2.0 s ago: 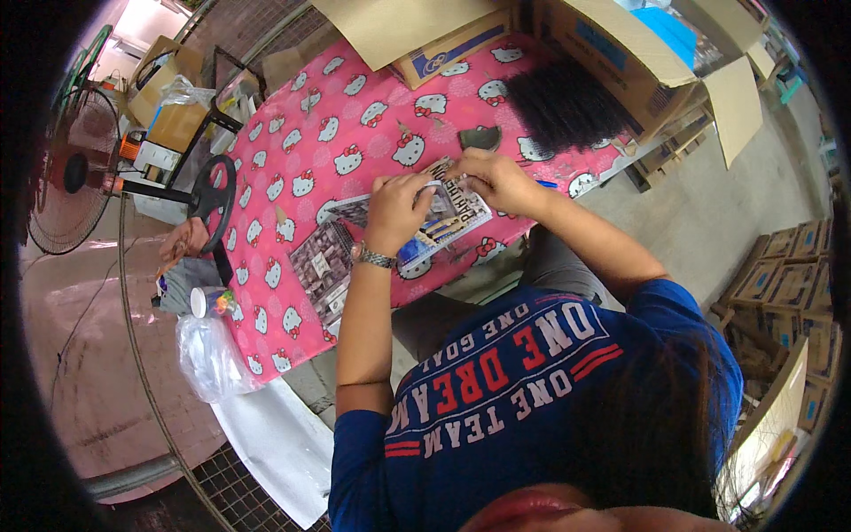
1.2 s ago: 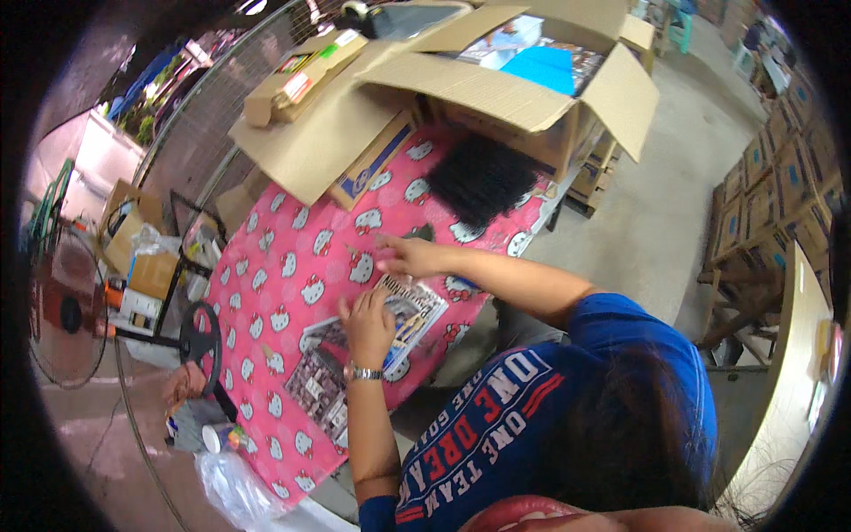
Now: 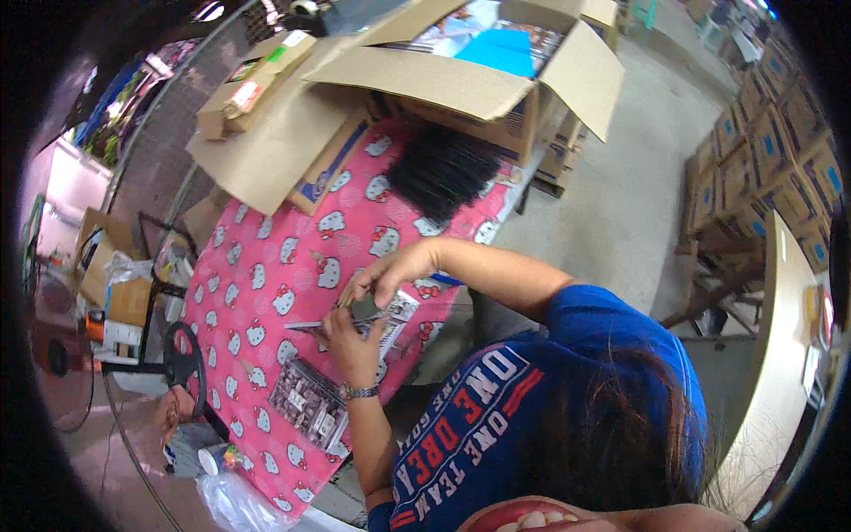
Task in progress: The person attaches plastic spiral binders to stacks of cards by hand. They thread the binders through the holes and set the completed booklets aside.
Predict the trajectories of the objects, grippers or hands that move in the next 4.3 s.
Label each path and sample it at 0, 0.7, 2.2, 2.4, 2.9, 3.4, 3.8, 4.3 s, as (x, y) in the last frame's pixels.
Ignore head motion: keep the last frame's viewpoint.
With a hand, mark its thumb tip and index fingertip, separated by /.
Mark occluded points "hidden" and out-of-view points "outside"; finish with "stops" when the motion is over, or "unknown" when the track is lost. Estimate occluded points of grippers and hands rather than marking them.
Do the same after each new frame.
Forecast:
gray photo-cover notebook: (326, 332) (349, 320) (346, 334) (345, 331) (343, 332) (360, 325) (367, 321) (365, 319)
dark green rubber pad: (364, 307) (342, 305) (383, 250) (383, 250) (383, 250) (378, 245) (346, 304) (334, 314)
black spiral coil: hidden (378, 304) (353, 318) (350, 316) (347, 320) (410, 293) (401, 300) (368, 306)
left hand: (383, 319)/(348, 306) (357, 323)/(330, 313) (354, 324)/(332, 326) (356, 322)/(334, 324) (355, 325)/(334, 324) (355, 326)/(338, 324) (355, 329)/(339, 323) (336, 332)/(322, 327)
right hand: (375, 310)/(364, 308) (355, 304)/(346, 305) (361, 318)/(358, 300) (355, 317)/(351, 302) (354, 325)/(343, 310) (383, 256)/(380, 235) (358, 308)/(351, 309) (344, 304)/(334, 308)

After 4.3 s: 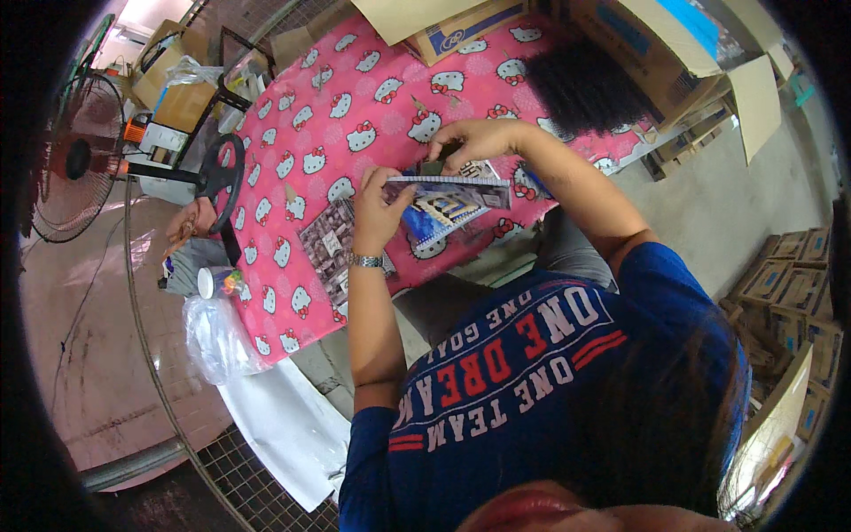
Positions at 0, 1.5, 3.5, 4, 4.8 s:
gray photo-cover notebook: (445, 190) (418, 144) (340, 252) stops
Parthenon-cover notebook: (445, 211) (445, 211) (445, 211) (445, 211) (448, 166)
dark green rubber pad: (432, 168) (495, 123) stops
blue-handled pliers: (535, 180) (535, 181) (569, 169) stops
black spiral coil: (449, 180) (400, 131) (369, 234) stops
left hand: (413, 190)/(399, 179) (388, 177)/(387, 176) (327, 298)/(316, 295) (336, 275)/(323, 273) (421, 175)/(424, 155)
right hand: (444, 163)/(428, 163) (536, 188)/(540, 158) (546, 124)/(547, 108) (584, 75)/(584, 67) (499, 176)/(489, 139)

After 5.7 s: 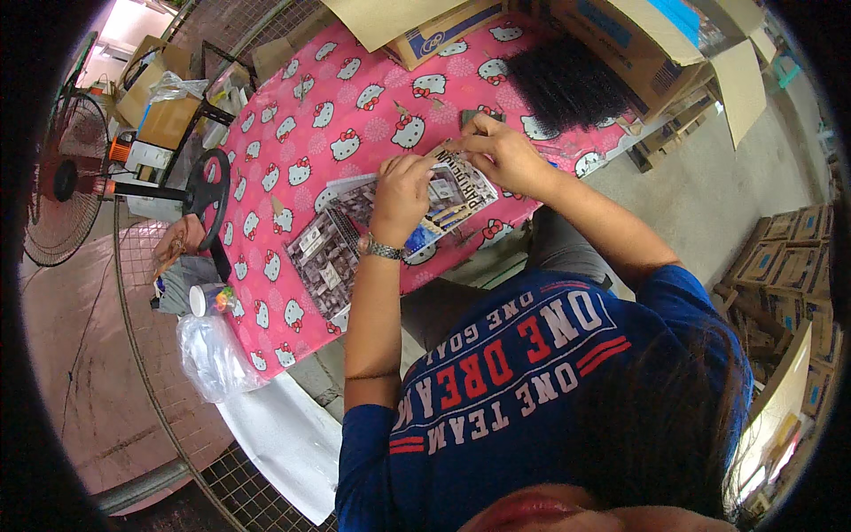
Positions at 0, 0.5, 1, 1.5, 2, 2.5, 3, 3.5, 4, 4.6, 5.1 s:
Parthenon-cover notebook: (379, 194) (390, 198) (399, 199) (401, 198) (414, 188) (409, 187) (410, 186) (433, 194) stops
dark green rubber pad: (479, 120) (479, 120) (479, 120) (473, 123) (490, 157) (467, 169) (446, 159) (466, 163) (443, 167) (422, 166) (412, 170)
black spiral coil: (452, 154) (464, 179) (466, 184) (484, 192) (489, 187) (486, 188) (466, 182) (499, 191) (460, 186) (443, 185) (439, 186)
left hand: (429, 173)/(433, 162) (438, 188)/(448, 174) (457, 193)/(440, 180) (460, 197)/(441, 177) (467, 196)/(444, 180) (458, 200)/(439, 180) (424, 191)/(407, 175) (439, 197)/(422, 177) (435, 197)/(417, 175) (401, 194)/(386, 175) (404, 195)/(391, 178)
right hand: (471, 159)/(450, 147) (486, 182)/(465, 174) (472, 188)/(459, 170) (472, 129)/(487, 112) (503, 155)/(471, 155) (492, 160)/(456, 159) (469, 159)/(436, 156) (474, 169)/(445, 164) (466, 167)/(437, 167) (439, 162)/(410, 163) (432, 168)/(404, 170)

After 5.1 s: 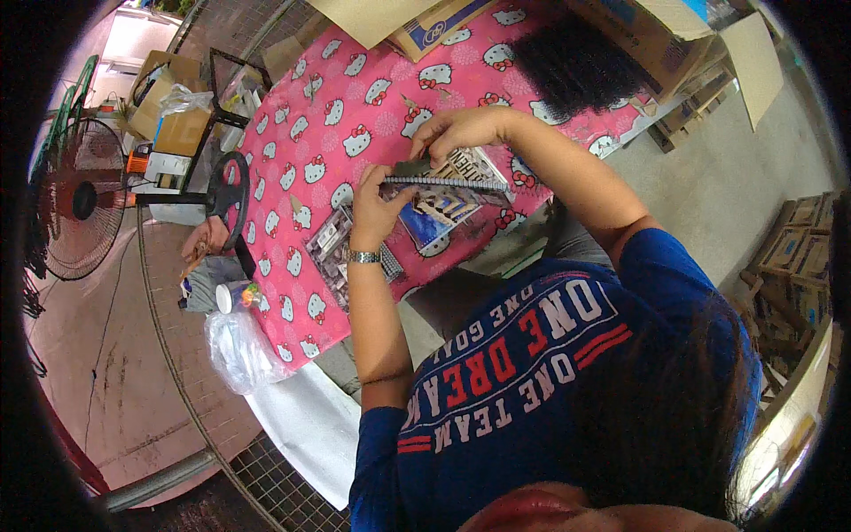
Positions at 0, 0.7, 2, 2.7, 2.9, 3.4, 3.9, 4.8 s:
Parthenon-cover notebook: (445, 189) (427, 153) (404, 150) (352, 253) stops
Parthenon-cover notebook: (449, 206) (449, 206) (449, 206) (449, 206) (449, 206) (449, 206) (450, 176) (392, 190)
dark green rubber pad: (412, 169) (495, 109) stops
blue-handled pliers: (534, 169) (534, 169) (426, 216) (545, 160) stops
black spiral coil: (445, 181) (418, 139) (391, 142) (375, 242) stops
black spiral coil: hidden hidden hidden hidden hidden hidden (507, 100) (461, 149)
left hand: (413, 191)/(398, 175) (389, 184)/(382, 175) (384, 202)/(378, 188) (334, 235)/(317, 224) (344, 256)/(321, 248) (344, 255)/(325, 252) (459, 220)/(462, 200) (436, 173)/(431, 160)
right hand: (434, 164)/(409, 168) (505, 137)/(503, 111) (427, 214)/(412, 206) (554, 98)/(554, 82) (574, 58)/(583, 43) (576, 39)/(579, 28) (515, 108)/(502, 98) (477, 152)/(461, 141)

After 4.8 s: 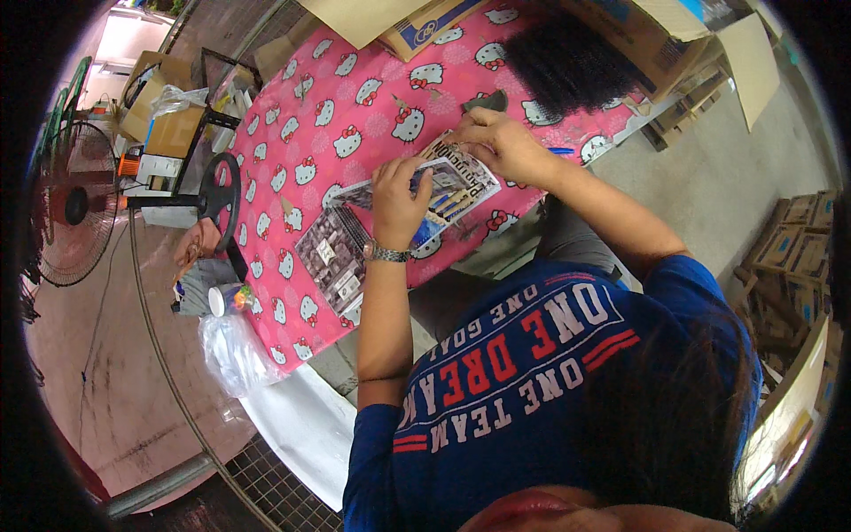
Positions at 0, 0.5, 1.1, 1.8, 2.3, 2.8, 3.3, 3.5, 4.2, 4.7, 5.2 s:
Parthenon-cover notebook: (379, 196) (381, 194) (381, 193) (382, 195) (380, 207) (394, 199) (405, 191) (402, 189) (429, 187) (428, 186) (437, 189)
dark green rubber pad: (485, 104) (485, 104) (485, 104) (485, 104) (485, 104) (440, 133) (464, 170) (454, 175) (445, 170) (436, 159) (418, 157)
black spiral coil: (452, 149) (450, 157) (454, 164) (458, 167) (452, 172) (481, 195) (490, 189) (487, 189) (493, 187) (472, 185) (442, 182)
left hand: (427, 173)/(421, 160) (428, 178)/(423, 166) (433, 178)/(427, 169) (446, 177)/(441, 164) (435, 188)/(438, 170) (441, 199)/(421, 186) (460, 199)/(432, 177) (450, 198)/(429, 173) (436, 195)/(420, 176) (433, 191)/(412, 169) (403, 188)/(391, 172)
right hand: (468, 152)/(452, 141) (454, 152)/(438, 157) (467, 162)/(449, 160) (466, 176)/(451, 163) (453, 171)/(449, 151) (457, 147)/(442, 136) (478, 177)/(448, 172) (476, 176)/(446, 167) (465, 172)/(436, 166) (451, 173)/(428, 164) (429, 166)/(409, 162)

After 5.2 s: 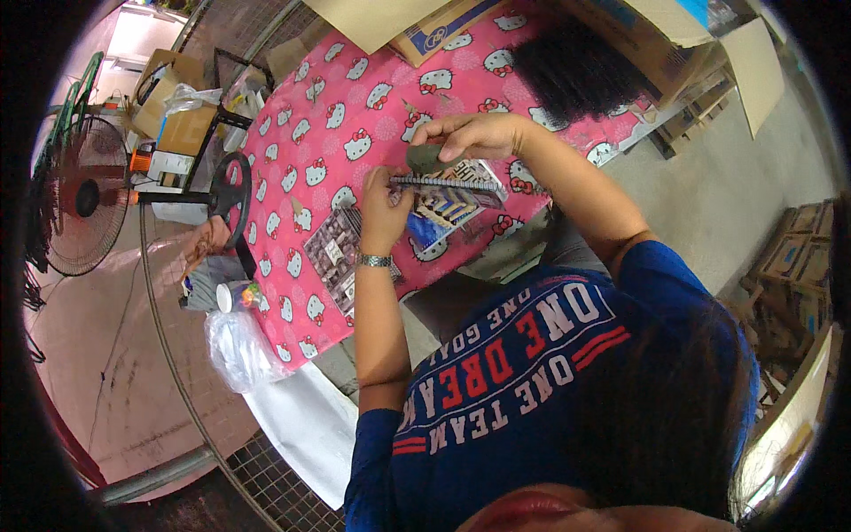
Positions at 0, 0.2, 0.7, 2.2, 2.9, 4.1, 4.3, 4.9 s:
Parthenon-cover notebook: (444, 190) (442, 189) (443, 189) (437, 154) (342, 259) stops
Parthenon-cover notebook: (449, 210) (449, 210) (449, 210) (449, 210) (449, 210) (449, 179) (411, 180) (413, 167)
dark green rubber pad: (425, 158) (411, 164) (408, 165) (493, 124) stops
blue-handled pliers: hidden hidden hidden (428, 211) (533, 166) (540, 165) stops
black spiral coil: (449, 184) (442, 182) (442, 179) (412, 148) (369, 240) (366, 223) stops
left hand: (411, 188)/(400, 172) (397, 186)/(391, 170) (401, 185)/(391, 171) (404, 197)/(397, 179) (324, 304)/(315, 301) (469, 216)/(471, 198) (419, 184)/(422, 165) (441, 163)/(426, 155)
right hand: (436, 167)/(417, 163) (429, 171)/(412, 167) (422, 168)/(400, 167) (438, 225)/(426, 190) (535, 159)/(530, 136) (586, 47)/(582, 35) (570, 40)/(562, 25) (548, 22)/(555, 11)

